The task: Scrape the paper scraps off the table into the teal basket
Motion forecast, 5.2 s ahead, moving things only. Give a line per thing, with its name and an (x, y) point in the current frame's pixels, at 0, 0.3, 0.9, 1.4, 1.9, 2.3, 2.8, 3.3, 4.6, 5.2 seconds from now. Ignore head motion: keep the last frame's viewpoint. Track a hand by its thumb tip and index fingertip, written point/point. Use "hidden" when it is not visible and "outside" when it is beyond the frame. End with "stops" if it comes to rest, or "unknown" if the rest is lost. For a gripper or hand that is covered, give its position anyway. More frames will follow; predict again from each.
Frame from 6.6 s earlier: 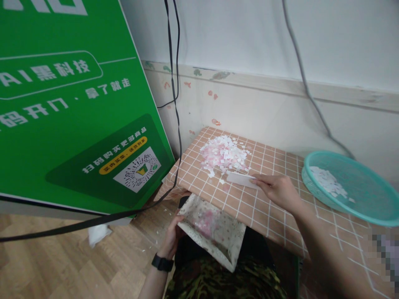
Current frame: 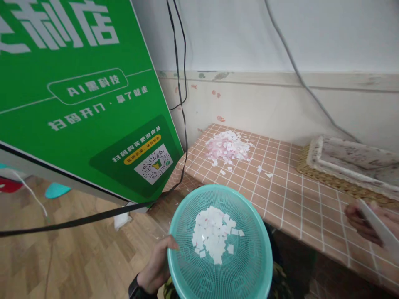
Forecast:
teal plastic basket: (220, 245) (202, 256) (212, 231) (216, 218) (223, 224) (223, 223) (222, 223) (220, 220) (220, 218) (218, 222)
white scraper card: hidden (300, 180) (252, 168) (261, 163) (261, 165) (256, 163) (251, 167) (265, 173) (240, 185) (267, 191)
left hand: (180, 246)/(190, 237) (172, 251)/(180, 246) (189, 224)/(194, 223) (197, 213)/(201, 211) (203, 221)/(207, 212) (203, 220)/(207, 211) (202, 219)/(207, 210) (200, 217)/(204, 211) (200, 216)/(204, 208) (197, 219)/(202, 212)

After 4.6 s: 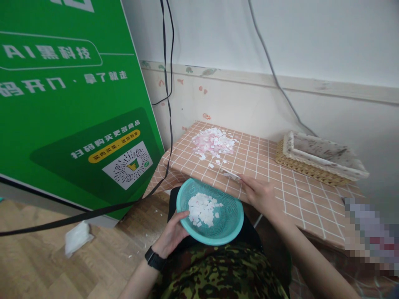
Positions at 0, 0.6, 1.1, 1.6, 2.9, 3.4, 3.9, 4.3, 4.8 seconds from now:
teal plastic basket: (210, 213) (208, 216) (207, 215) (205, 215) (200, 214) stops
white scraper card: (231, 174) (254, 179) (229, 185) (232, 179) (265, 200) (235, 160) (234, 166) (233, 167) (233, 169)
left hand: (188, 212)/(193, 204) (185, 217)/(190, 209) (183, 212)/(189, 206) (181, 210)/(187, 206) (176, 208)/(181, 205) stops
right hand: (244, 183)/(238, 176) (264, 174)/(265, 170) (237, 177)/(234, 173) (242, 173)/(239, 168) (273, 189)/(268, 189) (245, 161)/(242, 158) (244, 165)/(240, 162) (243, 166)/(240, 162) (242, 169)/(239, 164)

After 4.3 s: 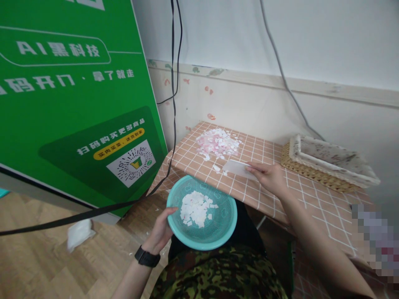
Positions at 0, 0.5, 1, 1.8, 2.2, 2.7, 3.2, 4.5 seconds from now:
white scraper card: (239, 169) (238, 171) (228, 168) (227, 168) (228, 174) (224, 182) (224, 175) (231, 158)
right hand: (249, 169)/(246, 165) (248, 171)/(244, 166) (238, 167)/(234, 162) (240, 173)/(234, 168) (240, 179)/(233, 173) (238, 190)/(230, 182) (238, 178)/(232, 172) (241, 158)/(238, 154)

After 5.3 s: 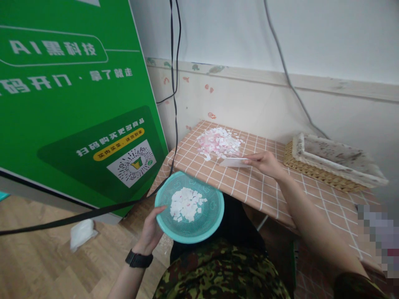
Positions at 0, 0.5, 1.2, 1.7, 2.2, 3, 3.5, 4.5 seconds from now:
teal plastic basket: (190, 208) (187, 205) (191, 208) (195, 209) (196, 212) stops
white scraper card: (235, 162) (244, 160) (238, 154) (236, 157) (240, 157) (240, 159) (239, 158) (231, 154)
left hand: (167, 206)/(172, 202) (165, 206)/(169, 200) (169, 205)/(174, 202) (171, 207)/(176, 204) (173, 209)/(177, 207) stops
right hand: (244, 162)/(241, 159) (254, 157)/(251, 155) (245, 151)/(242, 149) (244, 153)/(241, 150) (248, 153)/(246, 150) (247, 155)/(244, 152) (250, 155)/(245, 152) (240, 152)/(236, 149)

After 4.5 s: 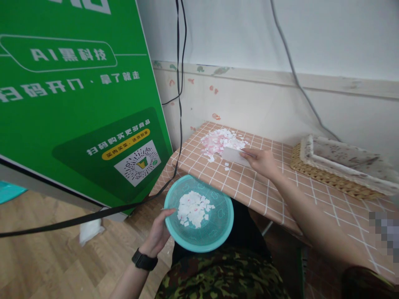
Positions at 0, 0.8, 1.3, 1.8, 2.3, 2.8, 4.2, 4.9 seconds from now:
white scraper card: (235, 156) (236, 154) (235, 155) (235, 155) (236, 163) (235, 164) (232, 162) (230, 165)
right hand: (244, 154)/(240, 151) (244, 152)/(241, 149) (243, 151)/(240, 149) (243, 153)/(240, 150) (246, 161)/(243, 157) (244, 166)/(242, 161) (241, 162)/(239, 158) (240, 167)/(237, 163)

